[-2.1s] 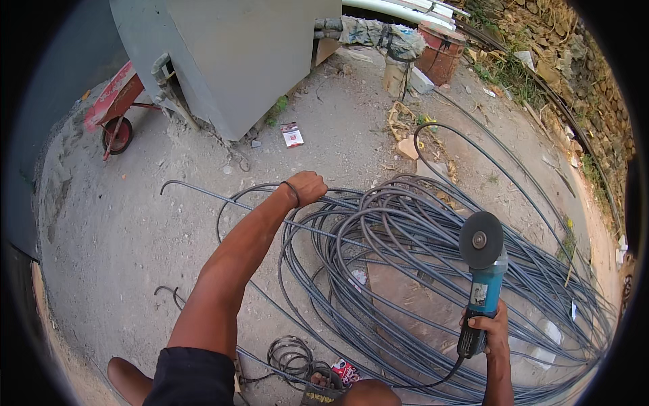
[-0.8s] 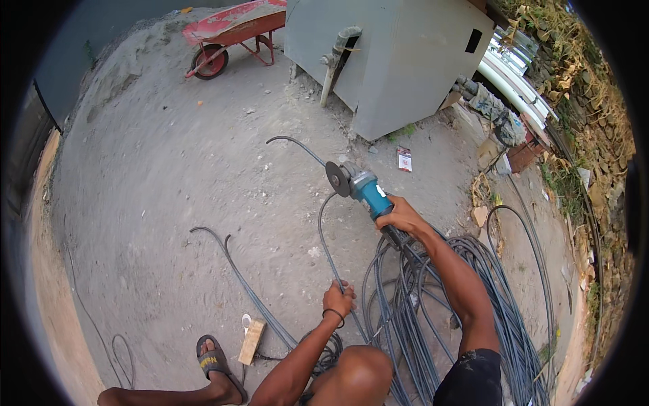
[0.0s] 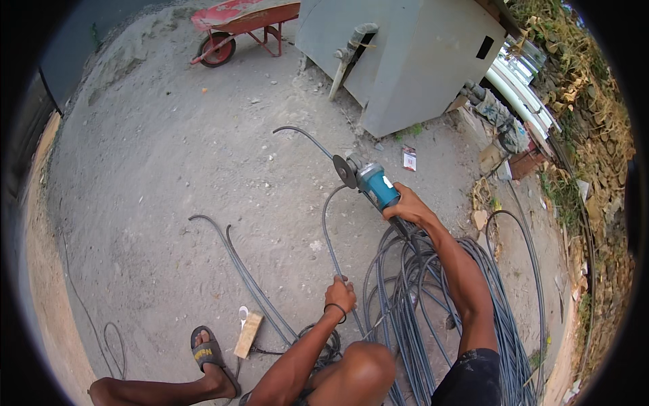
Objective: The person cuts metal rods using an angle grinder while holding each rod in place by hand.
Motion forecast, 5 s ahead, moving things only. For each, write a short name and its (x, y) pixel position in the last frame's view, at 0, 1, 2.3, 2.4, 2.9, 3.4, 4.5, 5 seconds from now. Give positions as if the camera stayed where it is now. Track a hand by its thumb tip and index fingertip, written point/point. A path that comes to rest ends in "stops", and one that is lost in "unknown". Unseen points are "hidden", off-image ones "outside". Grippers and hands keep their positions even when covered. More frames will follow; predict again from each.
right hand: (386, 217)/(389, 194) (382, 221)/(381, 200) (379, 222)/(378, 203) stops

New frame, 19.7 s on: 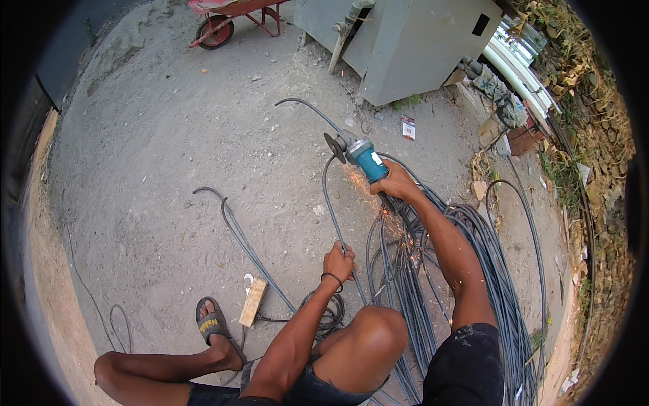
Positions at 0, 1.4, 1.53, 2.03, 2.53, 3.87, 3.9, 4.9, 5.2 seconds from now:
teal angle grinder: (367, 161) (368, 162) (367, 161) (367, 162) (368, 162) (411, 179) (417, 183) (446, 282) (440, 291)
long bent steel rod: (344, 249) (344, 249) (343, 249) (343, 249) (344, 249) (350, 246) (352, 245) (301, 279) (300, 280)
left hand: (349, 253)/(349, 251) (350, 252)/(349, 251) (349, 252)/(348, 250) (350, 252)/(348, 250) (350, 252)/(348, 250) (359, 243)/(352, 244) (360, 242)/(353, 244) (306, 273)/(296, 276) (311, 280)/(297, 273)
right hand: (374, 191)/(377, 170) (374, 191)/(378, 170) (374, 191)/(378, 171) (374, 192)/(378, 169) (374, 192)/(378, 171) (403, 216)/(409, 190) (407, 220)/(413, 195) (431, 308)/(434, 291) (421, 320)/(428, 300)

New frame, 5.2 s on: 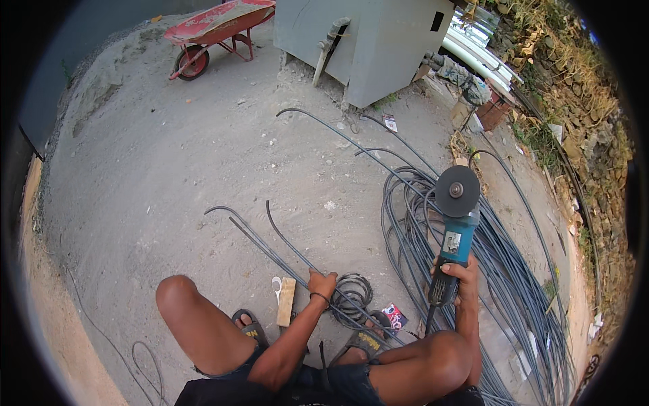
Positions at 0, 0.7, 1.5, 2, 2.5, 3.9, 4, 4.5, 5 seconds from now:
teal angle grinder: (454, 240) (473, 271) (397, 247) (385, 248) (381, 251) (453, 207) (443, 197) (423, 189) (422, 190)
long bent steel rod: (322, 276) (350, 252) (344, 289) (341, 290) stops
left hand: (333, 272)/(318, 271) (328, 228)/(323, 225) (353, 293)/(351, 280) (350, 309)/(351, 303) (350, 306)/(351, 300) (385, 246)/(383, 251) stops
right hand: (446, 267)/(446, 252) (460, 296)/(460, 283) (387, 276)/(390, 262) (374, 271)/(376, 259) (372, 273)/(372, 262) (449, 230)/(450, 215) (443, 219)/(444, 206) (430, 211)/(431, 200) (429, 213)/(430, 200)

